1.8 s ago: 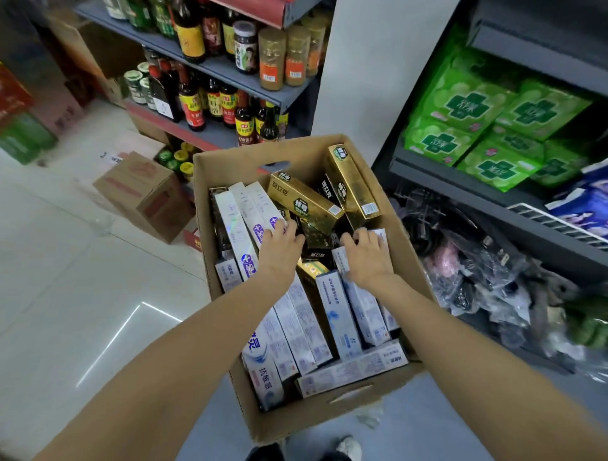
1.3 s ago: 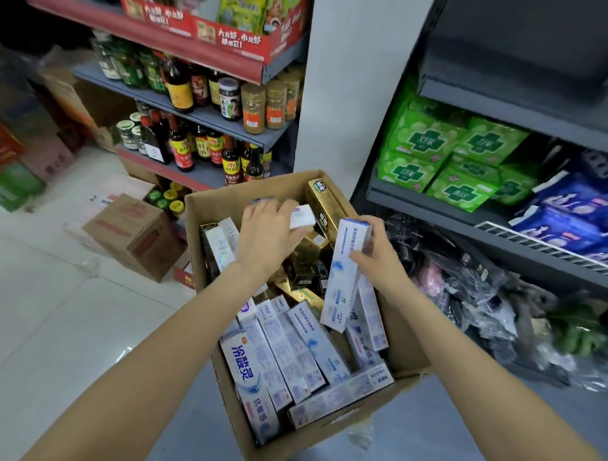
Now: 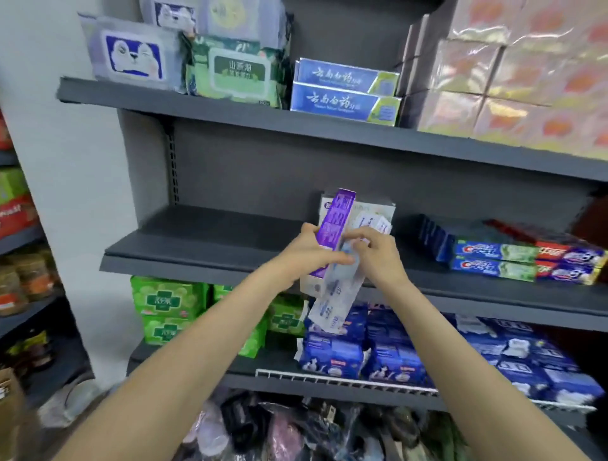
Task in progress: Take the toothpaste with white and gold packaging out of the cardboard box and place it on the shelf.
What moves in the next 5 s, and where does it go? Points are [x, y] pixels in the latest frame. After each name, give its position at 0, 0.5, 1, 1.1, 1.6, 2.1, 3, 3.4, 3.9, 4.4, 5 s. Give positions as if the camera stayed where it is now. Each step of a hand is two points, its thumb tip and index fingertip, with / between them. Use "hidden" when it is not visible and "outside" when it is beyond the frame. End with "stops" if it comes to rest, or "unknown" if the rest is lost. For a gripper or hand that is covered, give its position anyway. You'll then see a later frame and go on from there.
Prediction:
white Saky toothpaste box with purple logo: [331, 238] [347, 222] [361, 205] [360, 199] [354, 202] [361, 224] [359, 230] stops
white and blue Lengsuanling toothpaste box: [346, 280] [381, 245] [385, 238] [379, 234] [387, 234] [389, 230] [322, 205] [294, 196] [277, 207] [279, 216] [287, 211]
left hand: [352, 258]/[328, 236] [346, 230]/[342, 216] [356, 211]/[351, 208] [361, 215]/[357, 205] [348, 195]/[347, 195] [342, 223]/[329, 211] [313, 215]/[317, 210] [269, 187]/[261, 176] [258, 200]/[243, 189] [263, 212]/[262, 200] [168, 311]/[171, 303]
right hand: [359, 244]/[342, 241] [388, 214]/[425, 187] [390, 208]/[391, 209] [386, 205]/[382, 207] [381, 201]/[377, 198] [391, 198]/[387, 198] [329, 194]/[326, 191] [293, 185]/[294, 171] [277, 199]/[275, 192] [283, 215]/[279, 204] [207, 306]/[198, 300]

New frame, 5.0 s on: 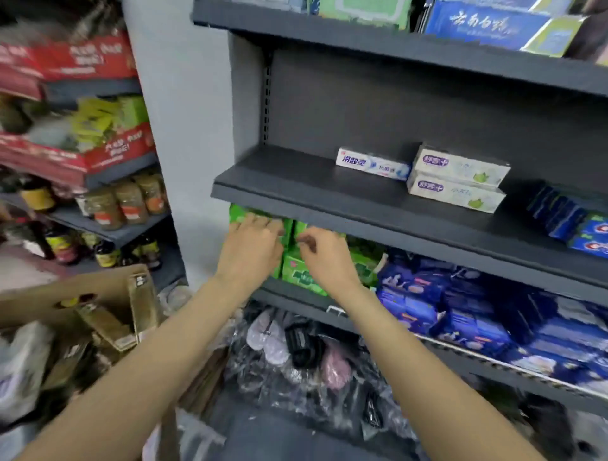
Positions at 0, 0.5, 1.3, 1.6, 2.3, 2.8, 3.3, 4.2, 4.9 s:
white Saky toothpaste box with purple logo: [27, 366] [27, 366] [27, 366] [24, 357] [47, 367] [166, 299] [388, 202] [453, 174] [464, 179]
white and blue Lengsuanling toothpaste box: hidden outside [130, 424] [55, 426] [75, 383] [209, 325] [438, 260] [495, 206] [417, 175]
left hand: [272, 244]/[273, 238] [55, 389]/[61, 370] [21, 433]/[43, 389] [23, 417]/[15, 369] [13, 364]/outside [124, 301]/[132, 302] [363, 211]/[357, 196] [452, 163]/[459, 150] [452, 185]/[439, 158]
right hand: [306, 246]/[296, 239] [105, 388]/[110, 378] [118, 428]/[132, 368] [35, 428]/[67, 362] [50, 366]/[80, 329] [191, 299]/[184, 298] [453, 235]/[442, 227] [512, 182]/[504, 179] [448, 140]/[440, 141]

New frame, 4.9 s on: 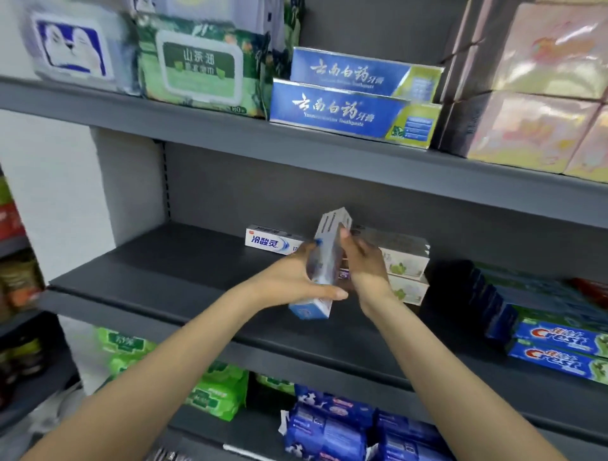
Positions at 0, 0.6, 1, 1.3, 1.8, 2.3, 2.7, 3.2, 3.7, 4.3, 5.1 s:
white and blue Lengsuanling toothpaste box: [323, 263] [263, 240] [270, 220] [268, 225] [290, 232] [277, 226] [272, 223] stops
left hand: [342, 290]/[333, 251] [226, 210]/[233, 218] [238, 204]/[237, 202] [255, 216]/[259, 202] [275, 221]/[280, 207] [243, 223]/[256, 207] [140, 323]/[139, 317] outside outside outside outside
right hand: [338, 230]/[337, 227] [269, 251]/[283, 219] [263, 238]/[287, 224] [256, 238]/[276, 224] [295, 230]/[294, 216] [272, 237]/[271, 216] [161, 329]/[160, 322] outside outside outside outside

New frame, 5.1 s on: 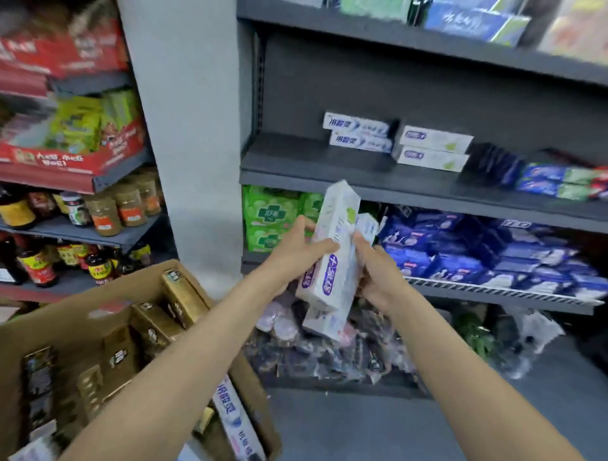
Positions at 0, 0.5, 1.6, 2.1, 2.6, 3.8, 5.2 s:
pair of white Saky toothpaste boxes: [331, 245] [422, 175] [370, 114] [327, 119] [374, 116] [448, 148] [440, 150]
white and blue Lengsuanling toothpaste box: [337, 309] [455, 207] [404, 131] [355, 136] [356, 144] stops
left hand: [338, 244]/[321, 235] [423, 189]/[399, 165] [373, 127]/[354, 116] [333, 129]/[315, 119] [366, 142]/[359, 111] [429, 140]/[410, 132] [419, 152]/[414, 142]
right hand: [349, 231]/[345, 244] [469, 158]/[452, 172] [401, 112]/[397, 99] [352, 136]/[345, 119] [378, 108]/[367, 115] [465, 150]/[473, 143] [457, 162]/[450, 150]

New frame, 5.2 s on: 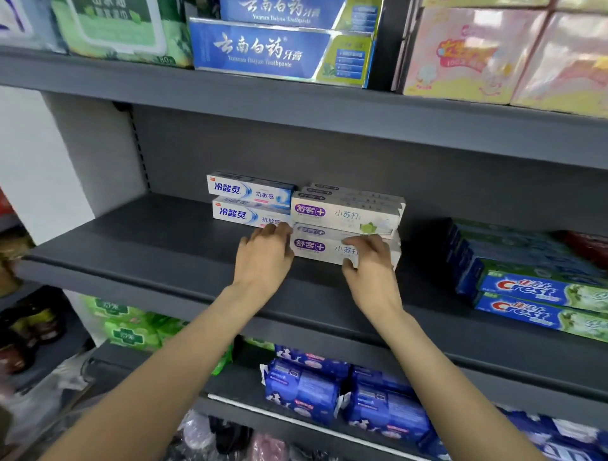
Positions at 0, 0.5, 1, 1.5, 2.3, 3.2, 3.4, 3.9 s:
white and blue Lengsuanling toothpaste box: hidden hidden outside outside outside [107, 233] [150, 225] [211, 212]
white and blue Lengsuanling toothpaste box: hidden hidden outside outside outside [204, 278] [233, 243] [267, 211]
left hand: [285, 241]/[285, 225] [3, 388]/[6, 380] outside outside outside [121, 227]/[124, 225] [131, 187]/[127, 181] [198, 203]/[198, 201]
right hand: [350, 261]/[345, 239] [47, 386]/[43, 374] outside outside outside [143, 278]/[184, 250] [184, 247]/[212, 221] [222, 196]/[239, 187]

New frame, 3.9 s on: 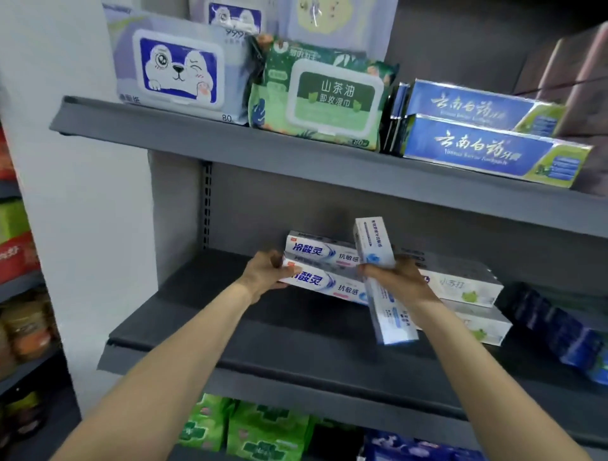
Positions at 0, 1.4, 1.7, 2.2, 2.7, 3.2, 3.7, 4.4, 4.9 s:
white and blue Lengsuanling toothpaste box: [385, 280] [321, 256] stops
left hand: [300, 269]/[292, 265] [295, 257]/[295, 233] [288, 258]/[295, 237] outside outside outside unknown
right hand: [355, 268]/[361, 256] [349, 269]/[336, 242] [324, 275]/[324, 251] outside outside outside unknown

